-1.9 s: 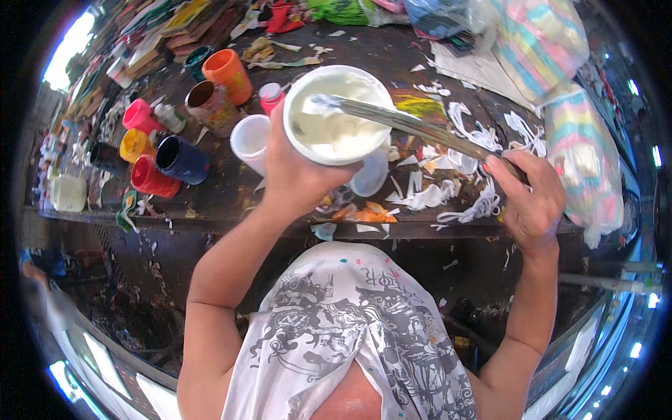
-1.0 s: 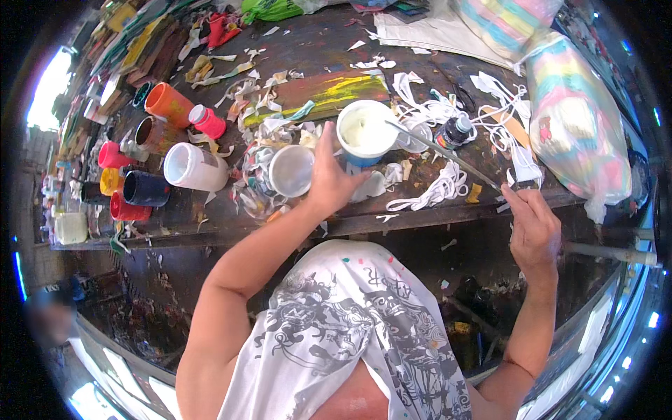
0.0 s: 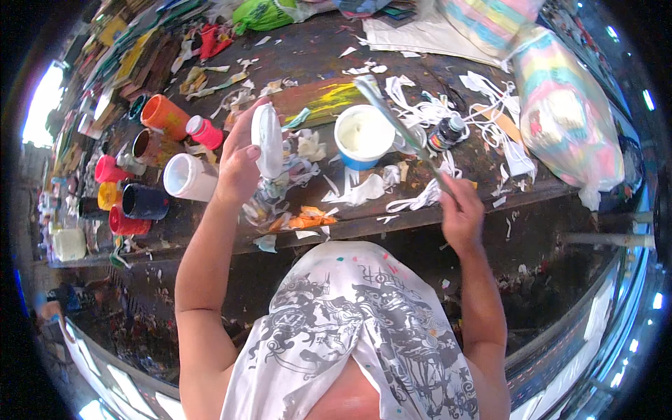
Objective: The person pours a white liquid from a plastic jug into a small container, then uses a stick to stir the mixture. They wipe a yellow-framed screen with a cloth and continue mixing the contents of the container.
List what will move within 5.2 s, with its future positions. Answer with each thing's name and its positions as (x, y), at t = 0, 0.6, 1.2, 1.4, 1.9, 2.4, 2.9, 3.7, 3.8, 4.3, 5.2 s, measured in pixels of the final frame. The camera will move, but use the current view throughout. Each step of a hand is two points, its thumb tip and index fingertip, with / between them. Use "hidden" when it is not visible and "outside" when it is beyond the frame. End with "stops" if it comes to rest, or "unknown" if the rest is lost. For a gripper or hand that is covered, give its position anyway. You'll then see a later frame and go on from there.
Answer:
round white plastic lid: (267, 141) (336, 122) (370, 131) stops
long paint-stained stirring stick: (407, 136) (420, 188) (457, 188) (457, 182) (432, 142) (302, 127) (182, 211) (158, 235) (152, 223) (156, 231) (129, 301)
white plastic mixing jar: (191, 178) (191, 178) (191, 178) (191, 178) (191, 178) (195, 175) (211, 206) (219, 214) (220, 214) (225, 215) (195, 250)
left hand: (257, 150)/(267, 100) (343, 148)/(342, 91) (375, 158)/(382, 112) (387, 158)/(383, 109) (390, 178)/(383, 111) (225, 179)/(178, 185) (235, 207)/(193, 185) (240, 235)/(217, 191) (240, 235)/(218, 191) (245, 236)/(223, 192) (222, 250)/(171, 230)
right hand: (446, 194)/(442, 174) (457, 235)/(453, 218) (471, 244)/(475, 226) (471, 236)/(475, 218) (467, 209)/(464, 183) (439, 133)/(412, 118) (207, 199)/(194, 188) (152, 225)/(161, 222) (148, 216)/(157, 215) (142, 205)/(162, 218) (132, 346)/(149, 305)

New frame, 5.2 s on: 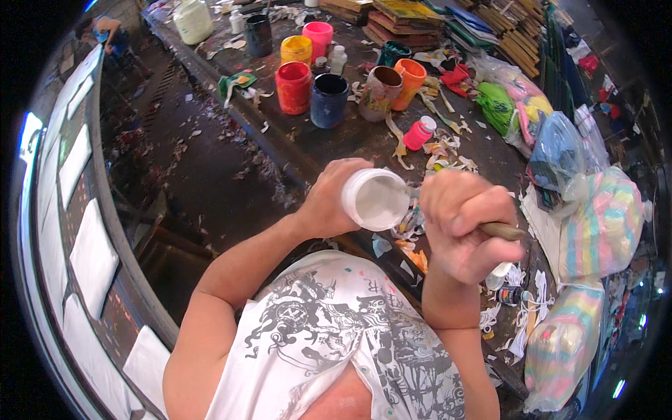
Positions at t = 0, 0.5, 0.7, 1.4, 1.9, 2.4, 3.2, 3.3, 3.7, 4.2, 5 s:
long paint-stained stirring stick: (452, 212) (376, 279) (343, 268) (138, 163) (121, 118) (127, 61) (108, 53) (107, 53) (110, 43) (120, 22) (153, 1)
white plastic mixing jar: (374, 199) (322, 231) (308, 230) (193, 177) (162, 141) (143, 114) (128, 85) (127, 82) (123, 72) (128, 49) (170, 13)
left hand: (372, 219)/(368, 162) (332, 249)/(310, 201) (317, 246)/(292, 201) (210, 195)/(181, 160) (179, 158)/(156, 134) (160, 124)/(139, 114) (137, 95)/(125, 83) (135, 91)/(125, 81) (131, 77)/(122, 71) (135, 54)/(128, 48) (167, 20)/(173, 8)
right hand: (524, 277)/(448, 234) (494, 291)/(405, 285) (450, 282)/(362, 283) (148, 120)/(155, 158) (132, 80)/(134, 120) (131, 46)/(128, 78) (111, 41)/(111, 60) (111, 40)/(110, 58) (114, 32)/(113, 46) (124, 13)/(123, 26) outside

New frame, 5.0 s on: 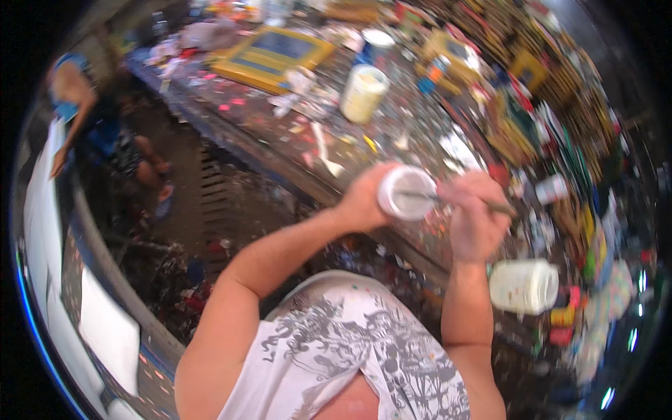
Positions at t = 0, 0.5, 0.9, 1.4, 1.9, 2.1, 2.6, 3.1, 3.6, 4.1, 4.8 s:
long paint-stained stirring stick: (452, 201) (442, 211) (448, 199) (442, 205) (437, 208) (442, 191) (448, 191) (447, 201) (446, 203) (439, 197) (451, 186)
white plastic mixing jar: (406, 193) (398, 206) stops
left hand: (405, 217)/(402, 168) (384, 227)/(404, 188) (385, 226)/(407, 191) (386, 226)/(406, 188) (387, 224)/(404, 190) (388, 224)/(405, 190) (384, 225)/(403, 187) (384, 225)/(404, 186) (388, 225)/(403, 190) stops
right hand: (474, 204)/(461, 199) (439, 215)/(437, 206) (443, 206)/(439, 196) (443, 208)/(436, 198) (436, 210)/(429, 201) (439, 200)/(433, 191) (441, 205)/(435, 195) (442, 207)/(438, 199) (440, 208)/(437, 201) (439, 204)/(435, 197) (444, 194)/(440, 187)

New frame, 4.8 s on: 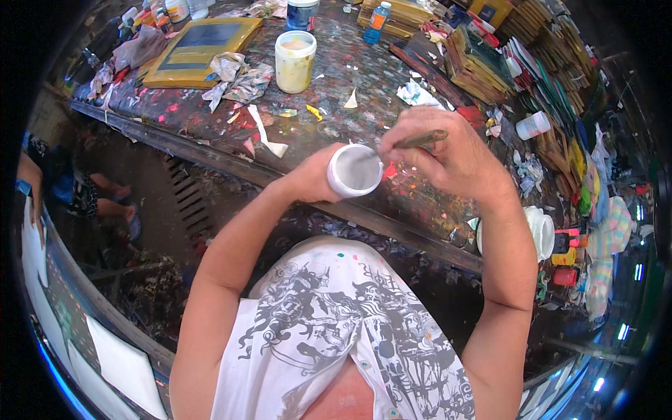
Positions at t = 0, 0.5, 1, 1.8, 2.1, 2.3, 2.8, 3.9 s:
long paint-stained stirring stick: (397, 147) (396, 160) (396, 169) (370, 171) (345, 179) (350, 160) (341, 158) (354, 178)
white plastic mixing jar: (354, 171) (354, 171) (355, 171) (333, 141) (299, 141) (293, 145) (278, 148) (302, 146)
left hand: (351, 196)/(359, 155) (349, 196)/(359, 155) (349, 198)/(358, 155) (332, 159)/(323, 111) (301, 155)/(284, 107) (294, 155)/(274, 110) (285, 160)/(259, 114) (305, 158)/(286, 111)
right hand: (389, 159)/(383, 151) (391, 165)/(381, 158) (391, 174)/(381, 167) (380, 180)/(364, 174) (356, 186)/(338, 179) (344, 177)/(330, 169) (338, 184)/(320, 177) (363, 189)/(346, 179)

